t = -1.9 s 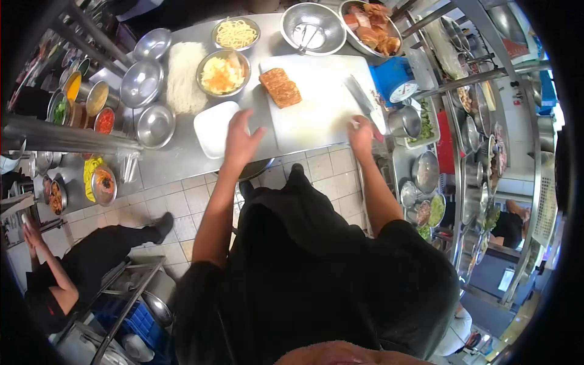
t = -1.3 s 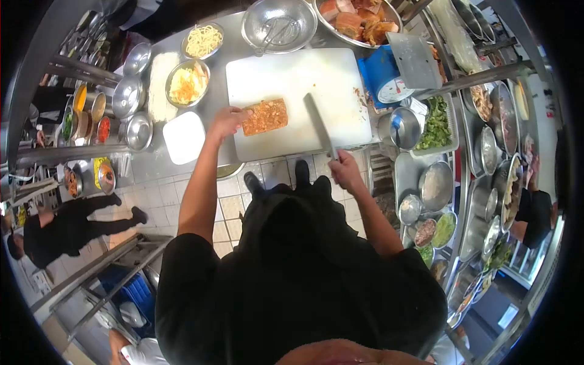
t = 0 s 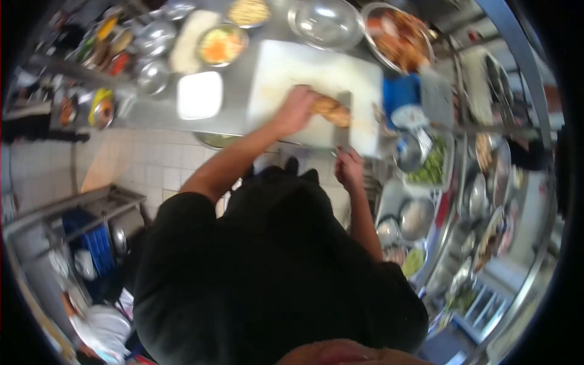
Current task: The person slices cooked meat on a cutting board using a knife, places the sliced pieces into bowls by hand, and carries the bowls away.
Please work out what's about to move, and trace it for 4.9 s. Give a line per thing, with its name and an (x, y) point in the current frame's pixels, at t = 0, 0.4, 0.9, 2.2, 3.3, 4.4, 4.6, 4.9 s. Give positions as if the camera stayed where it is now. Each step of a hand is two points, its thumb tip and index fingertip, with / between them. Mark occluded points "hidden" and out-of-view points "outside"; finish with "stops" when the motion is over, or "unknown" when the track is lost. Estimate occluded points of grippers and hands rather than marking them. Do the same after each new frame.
kitchen knife with red handle: (343, 126) (341, 120) (323, 141) (336, 107) (326, 131) (288, 109) (295, 119) (298, 108)
golden-brown cooked pork belly: (328, 109) (315, 122) (308, 120) (293, 110) (294, 107) (299, 109) stops
left hand: (314, 113)/(318, 99) (302, 134)/(306, 116) (302, 132)/(306, 95) (288, 124)/(278, 88) (291, 112)/(279, 97) (286, 116)/(280, 113) (288, 117)/(282, 111) (288, 114)/(279, 104)
right hand: (339, 153)/(337, 150) (333, 150)/(334, 148) (316, 175)/(314, 175) (344, 132)/(341, 140) (333, 157)/(322, 166) (301, 131)/(301, 140) (308, 149)/(307, 147) (313, 136)/(312, 146)

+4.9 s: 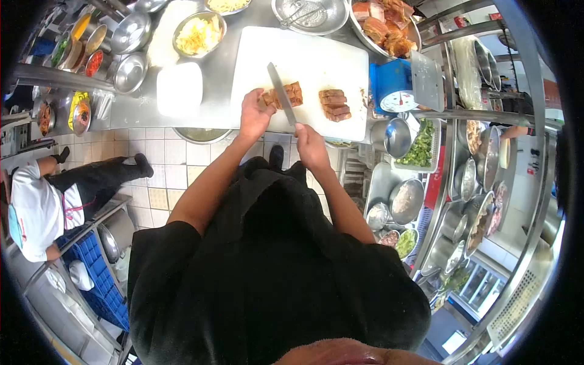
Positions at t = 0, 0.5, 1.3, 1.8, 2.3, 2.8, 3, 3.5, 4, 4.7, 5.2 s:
kitchen knife with red handle: (283, 96) (291, 108) (319, 103) (304, 104) (306, 95) (301, 100) (304, 97) (292, 90) (292, 97) (295, 114) (293, 112)
golden-brown cooked pork belly: (283, 97) (287, 96) (298, 89) (286, 93) (291, 94) (286, 94) (290, 94) (290, 93) (290, 93) (260, 105) (255, 102)
left hand: (272, 102)/(262, 92) (278, 103)/(273, 92) (302, 99)/(297, 81) (287, 103)/(282, 86) (285, 102)/(280, 89) (289, 100)/(283, 87) (288, 99)/(283, 85) (286, 101)/(283, 88) (282, 101)/(281, 87) (243, 113)/(241, 118) (260, 113)/(247, 98)
right hand: (300, 124)/(298, 134) (302, 129)/(302, 135) (328, 133)/(321, 146) (318, 133)/(313, 145) (319, 123)/(318, 133) (318, 129)/(315, 140) (322, 126)/(319, 137) (311, 112)/(313, 124) (309, 118)/(307, 127) (316, 143)/(312, 157) (311, 139)/(310, 150)

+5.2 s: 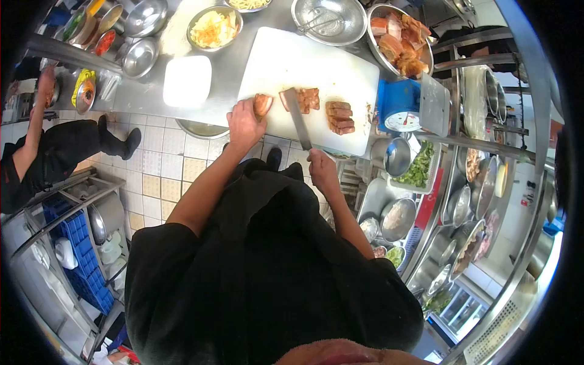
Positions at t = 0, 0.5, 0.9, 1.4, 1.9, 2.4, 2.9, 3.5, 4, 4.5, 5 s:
kitchen knife with red handle: (298, 120) (292, 112) (294, 105) (288, 115) (279, 108) (275, 96) (296, 108) (292, 113) (307, 89) (329, 136) (330, 126)
golden-brown cooked pork belly: (262, 105) (253, 108) (280, 109) (277, 113) (281, 108) (282, 107) (283, 107) (282, 111) (276, 96) (271, 82) (266, 69)
striped pork belly strip: (287, 100) (287, 100) (287, 100) (287, 100) (287, 100) (287, 100) (287, 100) (287, 100) (287, 100) (287, 100) (298, 86)
left hand: (265, 117)/(254, 100) (254, 118)/(249, 100) (272, 122)/(269, 100) (277, 120)/(278, 107) (272, 122)/(275, 110) (272, 121)/(273, 109) (282, 119)/(281, 104) (283, 114)/(283, 105) (295, 116)/(293, 105) (296, 87)/(294, 68) (286, 86)/(287, 78)
right hand: (313, 150)/(310, 160) (306, 139)/(304, 148) (307, 134)/(306, 144) (302, 139)/(303, 148) (294, 135)/(294, 141) (290, 121)/(289, 129) (308, 133)/(307, 143) (305, 137)/(307, 146) (319, 121)/(312, 134) (336, 169)/(323, 177) (336, 156)/(323, 165)

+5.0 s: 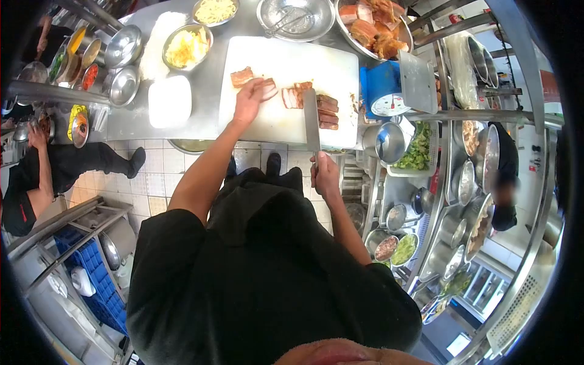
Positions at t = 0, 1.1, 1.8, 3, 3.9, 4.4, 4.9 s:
kitchen knife with red handle: (312, 122) (281, 125) (276, 127) (272, 104) (316, 136) (303, 140) (301, 137)
striped pork belly strip: (267, 89) (271, 118) (273, 117) (277, 114) (275, 115) (275, 119) (258, 110)
left hand: (263, 91)/(263, 82) (269, 127)/(270, 113) (266, 130)/(266, 119) (279, 121)/(275, 118) (280, 124)/(280, 110) (281, 129)/(280, 114) (264, 112)/(262, 104)
right hand: (322, 152)/(311, 162) (300, 149)/(304, 160) (296, 152)/(298, 162) (290, 128)/(294, 134) (328, 166)/(320, 178) (316, 168)/(312, 178) (314, 165)/(311, 176)

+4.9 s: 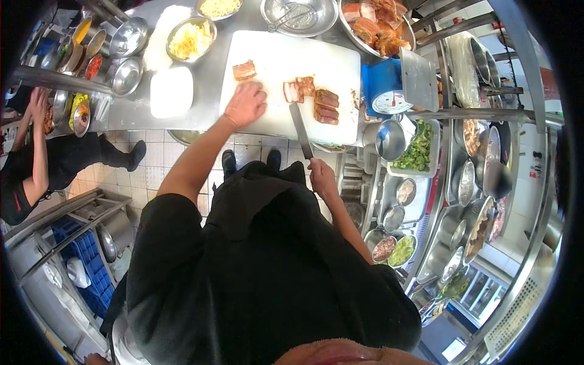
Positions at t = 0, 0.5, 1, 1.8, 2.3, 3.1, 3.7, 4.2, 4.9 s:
kitchen knife with red handle: (301, 131) (316, 137) (306, 124) (283, 99) (276, 101) (305, 74) (305, 84) (322, 115) (321, 132)
striped pork belly strip: (259, 103) (244, 94) stops
striped pork belly strip: (292, 91) (290, 101) (288, 111) (287, 108) (284, 111) (286, 109) (291, 111) hidden hidden
left hand: (264, 105)/(263, 96) (306, 104)/(294, 85) (280, 114)/(281, 105) (285, 124)/(284, 112) (274, 125)/(273, 115) (287, 121)/(280, 104) (291, 121)/(289, 104) (297, 116)/(295, 110) (303, 99)/(312, 86)
right hand: (313, 159)/(310, 171) (318, 166)/(313, 177) (316, 156)/(313, 166) (297, 122)/(298, 133) (287, 127)/(289, 134) (315, 110)/(308, 122) (314, 113)/(308, 127) (331, 147)/(321, 157) (330, 160)/(325, 169)

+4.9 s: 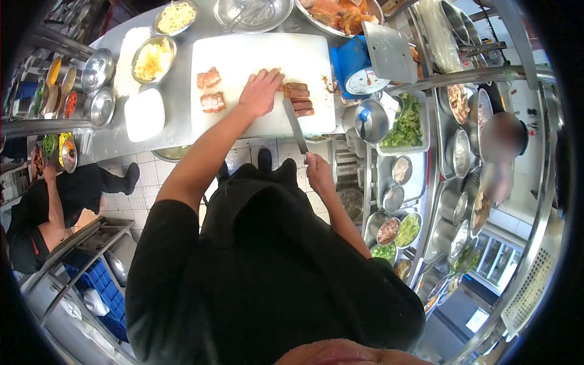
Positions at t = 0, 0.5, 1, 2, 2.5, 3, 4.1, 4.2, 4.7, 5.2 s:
kitchen knife with red handle: (296, 126) (302, 119) (277, 107) (267, 79) (263, 77) (272, 71) (271, 60) stops
golden pork belly end piece: (276, 77) (274, 104) (268, 109) (267, 109) (268, 110) (270, 108) (272, 110) (273, 110) (274, 110) (269, 110)
left hand: (271, 96)/(278, 80) (273, 109)/(272, 98) (265, 117)/(265, 107) (259, 117)/(256, 115) (260, 119)/(259, 117) (262, 121)/(260, 117) (264, 121)/(260, 106) (264, 118)/(262, 104) (266, 113)/(266, 112) (256, 166)/(258, 161)
right hand: (309, 153)/(307, 163) (313, 146)/(309, 156) (295, 133)/(294, 146) (285, 110)/(283, 121) (280, 112)/(278, 120) (292, 102)/(288, 116) (302, 73)/(301, 63) (292, 81)/(291, 71) (288, 119)/(289, 115) (283, 115)/(277, 97)

